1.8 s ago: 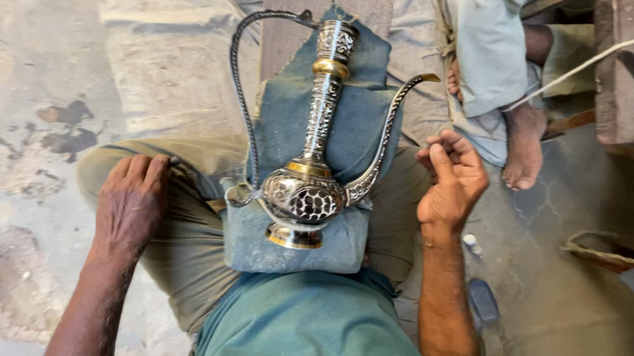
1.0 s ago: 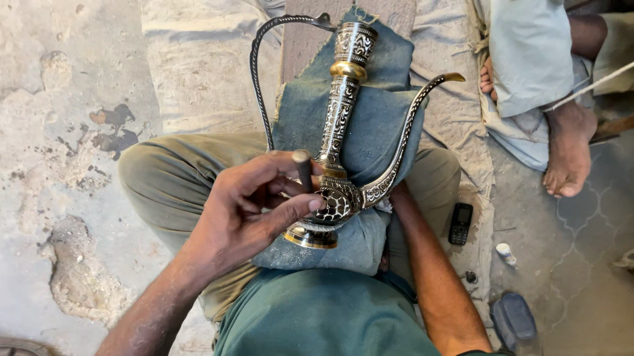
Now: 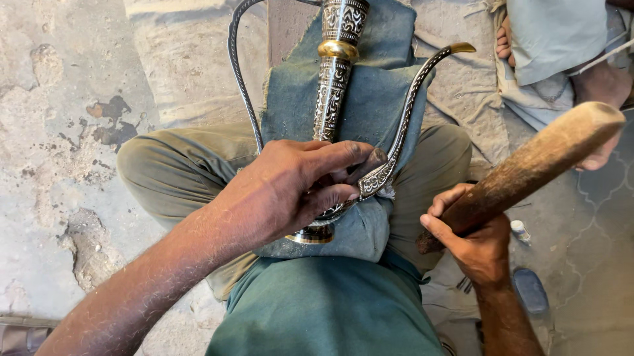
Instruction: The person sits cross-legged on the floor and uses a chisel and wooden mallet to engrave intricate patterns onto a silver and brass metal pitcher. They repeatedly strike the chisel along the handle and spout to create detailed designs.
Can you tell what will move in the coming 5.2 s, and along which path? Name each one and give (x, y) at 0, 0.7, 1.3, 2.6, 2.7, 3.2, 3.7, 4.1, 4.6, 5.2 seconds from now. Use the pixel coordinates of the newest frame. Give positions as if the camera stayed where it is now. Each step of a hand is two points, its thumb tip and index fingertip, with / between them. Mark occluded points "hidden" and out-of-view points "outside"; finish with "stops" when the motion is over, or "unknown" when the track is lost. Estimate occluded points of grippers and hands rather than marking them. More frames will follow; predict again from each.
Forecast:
small metal chisel: (365, 167) (312, 169) (317, 177) (328, 179) (330, 173) (339, 175) (343, 182) (353, 175) (352, 185) (361, 181)
wooden stick mallet: (520, 176) (535, 134) (425, 141) (430, 155) (425, 115) (490, 90) (453, 171) (539, 120) (462, 179) (614, 144)
left hand: (354, 194)/(375, 150) (329, 191)/(315, 161) (334, 187)/(313, 151) (340, 189)/(326, 160) (342, 189)/(330, 151) (346, 194)/(337, 154) (351, 193)/(344, 168) (353, 198)/(351, 158) (355, 200)/(359, 168) (357, 203)/(363, 163)
right hand: (427, 221)/(446, 201) (488, 203)/(504, 182) (526, 168)/(513, 112) (526, 185)/(508, 133) (518, 164)/(511, 117) (528, 180)/(521, 134) (528, 189)/(521, 155) (520, 192)/(522, 154) (517, 200)/(517, 167) (516, 193)/(526, 171)

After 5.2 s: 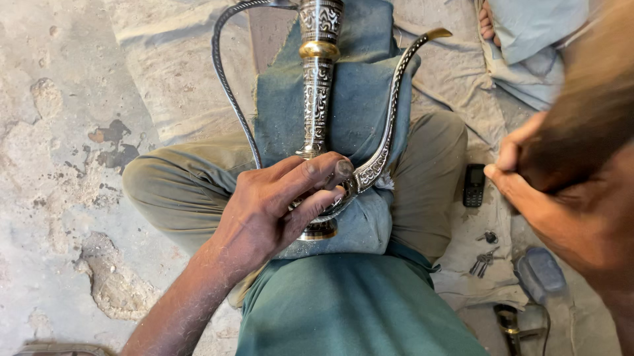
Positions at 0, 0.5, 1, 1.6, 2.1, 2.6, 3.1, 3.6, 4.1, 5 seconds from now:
small metal chisel: (337, 176) (277, 161) (291, 144) (289, 141) (283, 145) (284, 145) (278, 148) (277, 145) (280, 147) (285, 149)
wooden stick mallet: (589, 109) (438, 133) (457, 59) (500, 29) (382, 98) (461, 40) (368, 58) (317, 73) (433, 45) (417, 57)
left hand: (336, 197)/(337, 157) (303, 183)/(284, 148) (307, 174)/(294, 134) (303, 170)/(288, 133) (303, 166)/(284, 129) (301, 171)/(281, 130) (298, 166)/(277, 129) (298, 166)/(273, 128) (299, 168)/(274, 132) (301, 171)/(278, 138)
right hand: (497, 171)/(504, 146) (443, 194)/(448, 167) (470, 135)/(472, 54) (440, 112)/(410, 48) (465, 115)/(430, 61) (411, 86)/(413, 10) (430, 123)/(409, 76) (422, 109)/(406, 72) (389, 97)/(396, 16) (429, 111)/(413, 54)

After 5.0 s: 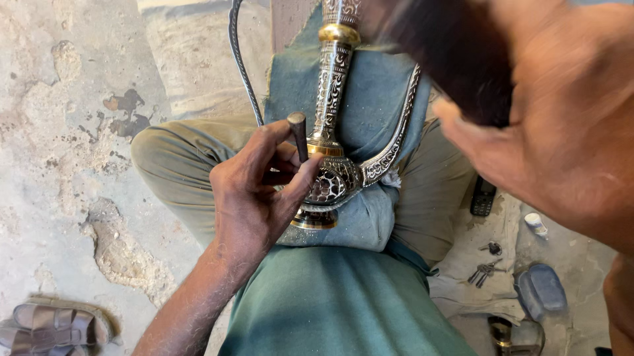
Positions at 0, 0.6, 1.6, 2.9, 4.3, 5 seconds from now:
small metal chisel: (300, 138) (234, 157) (358, 186) (359, 196) (359, 207) (361, 217)
wooden stick mallet: (451, 54) (411, 118) (528, 198) (469, 234) (481, 251) (469, 257)
left hand: (315, 162)/(295, 127) (273, 155)/(245, 137) (340, 203)/(361, 172) (341, 216)/(378, 183) (339, 222)/(387, 195) (336, 229)/(389, 206)
right hand: (455, 112)/(447, 50) (477, 180)/(487, 149) (456, 253)/(480, 224) (456, 260)/(481, 251) (461, 263)/(482, 255) (447, 273)/(469, 256)

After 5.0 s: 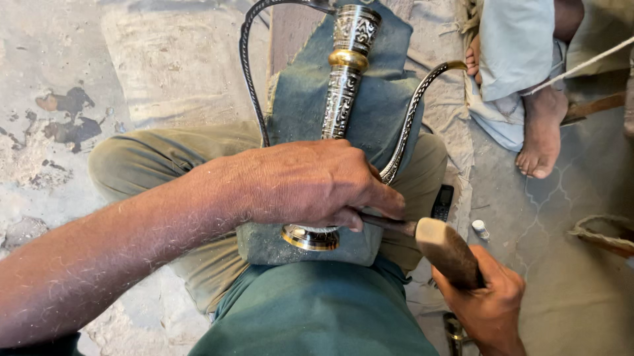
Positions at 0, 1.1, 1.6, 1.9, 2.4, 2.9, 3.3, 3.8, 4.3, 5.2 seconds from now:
small metal chisel: (386, 223) (390, 189) (364, 193) (365, 195) (372, 203) (372, 212) (150, 125) (195, 155) (322, 159) (336, 165)
wooden stick mallet: (451, 254) (398, 232) (556, 244) (554, 217) (568, 230) (471, 239) (510, 300) (518, 219) (521, 200) (452, 146)
left hand: (361, 236)/(412, 213) (379, 209)/(410, 171) (354, 213)/(369, 179) (355, 215)/(371, 178) (357, 223)/(384, 192) (359, 227)/(390, 198) (168, 129)/(164, 132) (218, 175)/(215, 146) (321, 188)/(334, 140) (326, 187)/(339, 146)
right hand: (434, 270)/(449, 253) (402, 254)/(417, 247) (478, 267)/(522, 219) (499, 268)/(512, 240) (496, 263)/(516, 227) (487, 270)/(507, 241) (377, 248)/(395, 238) (367, 222)/(379, 210) (445, 217)/(464, 198) (479, 187)/(492, 158)

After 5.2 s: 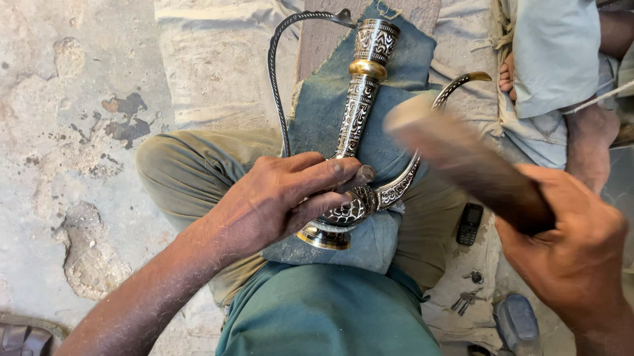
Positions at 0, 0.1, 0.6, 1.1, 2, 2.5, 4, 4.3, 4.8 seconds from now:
small metal chisel: (355, 180) (355, 181) (359, 185) (364, 188) (370, 194) (371, 198) (320, 168) (324, 171) (330, 173)
wooden stick mallet: (474, 170) (498, 170) (463, 195) (466, 189) (470, 208) (491, 203) (406, 82) (387, 142) (376, 137)
left hand: (343, 200)/(359, 162) (344, 202)/(360, 165) (347, 206)/(366, 165) (349, 207)/(373, 171) (357, 210)/(386, 184) (359, 213)/(388, 187) (330, 189)/(317, 146) (333, 190)/(321, 151) (335, 193)/(328, 152)
right hand: (500, 214)/(515, 185) (494, 213)/(509, 187) (500, 221)/(515, 193) (498, 226)/(501, 202) (497, 237)/(513, 211) (491, 226)/(510, 214) (500, 164)/(495, 126) (488, 180)/(475, 131) (476, 177)/(464, 128)

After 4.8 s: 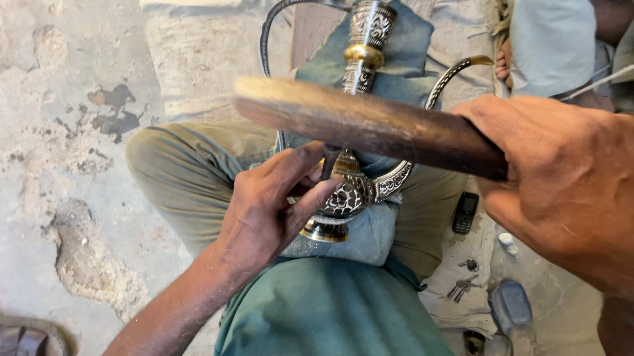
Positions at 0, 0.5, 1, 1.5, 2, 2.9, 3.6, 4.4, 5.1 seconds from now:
small metal chisel: (329, 164) (334, 166) (342, 170) (348, 167) (348, 171) (348, 140) (360, 142) (366, 152) (370, 160)
wooden stick mallet: (374, 127) (413, 108) (533, 102) (516, 113) (460, 166) (502, 86) (480, 121) (501, 133) (513, 140)
left hand: (334, 185)/(326, 143) (338, 191)/(334, 152) (341, 197)/(342, 156) (343, 195)/(351, 158) (338, 195)/(350, 160) (348, 171)/(354, 123) (351, 176)/(364, 129) (364, 181)/(377, 133) (364, 189)/(382, 145)
right hand: (476, 165)/(464, 115) (491, 169)/(499, 124) (501, 182)/(504, 140) (515, 199)/(521, 166) (496, 197)/(507, 174) (499, 172)/(503, 144) (493, 179)/(495, 150) (503, 191)/(508, 162) (490, 199)/(501, 177)

